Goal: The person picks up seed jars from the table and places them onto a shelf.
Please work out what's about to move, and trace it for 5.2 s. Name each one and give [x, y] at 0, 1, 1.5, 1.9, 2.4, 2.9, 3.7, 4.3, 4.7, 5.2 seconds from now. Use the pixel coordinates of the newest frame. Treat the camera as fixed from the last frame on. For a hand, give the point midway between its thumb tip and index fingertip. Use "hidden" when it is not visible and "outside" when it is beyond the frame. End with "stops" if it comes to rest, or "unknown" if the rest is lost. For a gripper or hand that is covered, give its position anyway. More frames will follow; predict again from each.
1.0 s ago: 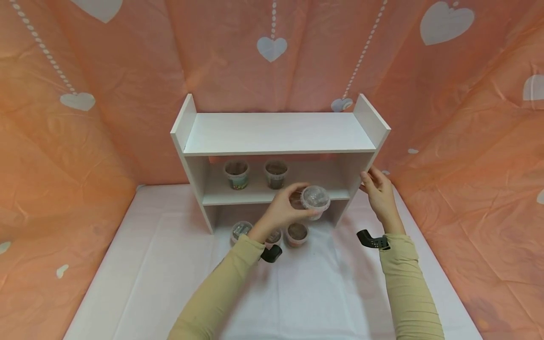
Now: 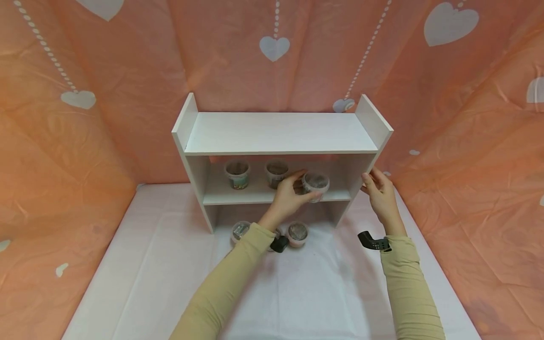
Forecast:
left hand: [310, 181] [308, 171] [308, 177] [304, 185] [283, 191] [259, 201] [235, 221] [229, 229] [232, 234] [235, 235]

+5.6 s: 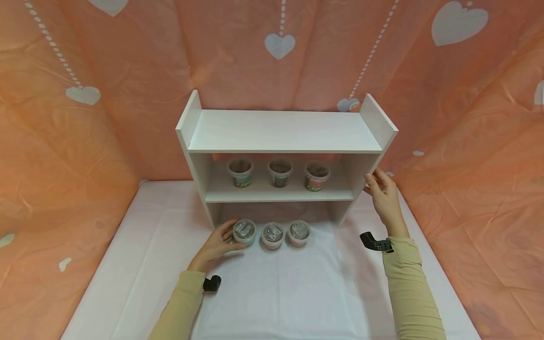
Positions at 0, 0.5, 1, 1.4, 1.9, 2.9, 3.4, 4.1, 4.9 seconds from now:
clear seed jar with teal label: [244, 232] [245, 232] [244, 232] [244, 234] [241, 230] [234, 215] [232, 191] [227, 152] [228, 130]
left hand: [239, 233] [239, 232] [239, 232] [239, 233] [236, 229] [227, 212] [224, 187] [220, 145] [223, 122]

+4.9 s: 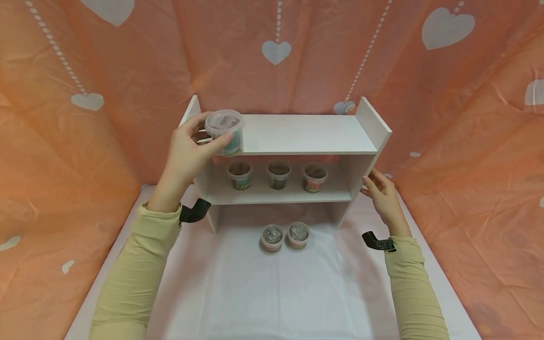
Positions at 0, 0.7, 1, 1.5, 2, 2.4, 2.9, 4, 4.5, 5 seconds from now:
clear seed jar with teal label: [226, 132] [225, 124] [225, 121] [225, 117] stops
left hand: [222, 125] [217, 116] [216, 112] [214, 108] [217, 111] [212, 118] [214, 138] [241, 203] [252, 220] [259, 229]

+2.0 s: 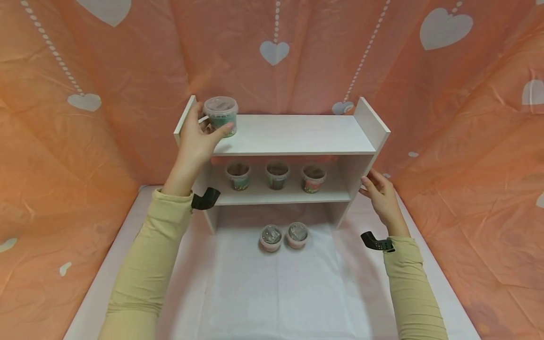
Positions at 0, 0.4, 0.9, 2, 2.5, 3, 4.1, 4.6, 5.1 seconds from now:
left hand: [215, 111] [210, 119] [212, 139] [239, 203] [251, 221] [257, 230] [264, 235] stops

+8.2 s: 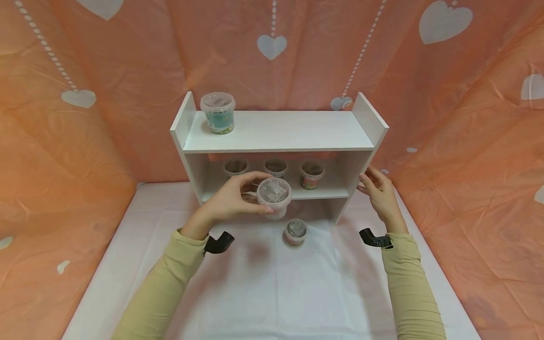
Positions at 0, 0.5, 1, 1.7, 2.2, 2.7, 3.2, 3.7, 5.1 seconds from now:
clear seed jar with red label: [274, 197] [280, 180] [278, 158] [275, 124] [275, 121] [275, 118] stops
left hand: [269, 196] [274, 178] [273, 154] [272, 118] [272, 110] [272, 109] [270, 108] [268, 112] [262, 166]

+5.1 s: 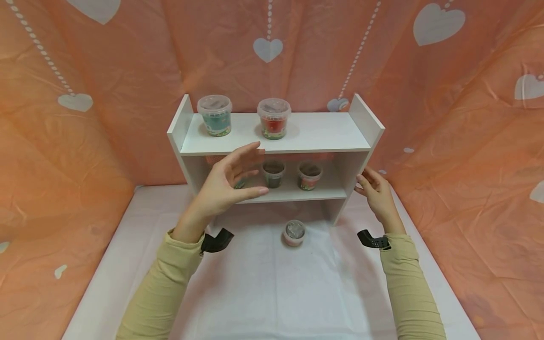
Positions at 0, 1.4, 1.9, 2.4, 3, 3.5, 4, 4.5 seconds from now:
left hand: [259, 168] [279, 220] [278, 226] [281, 228] [285, 230] stops

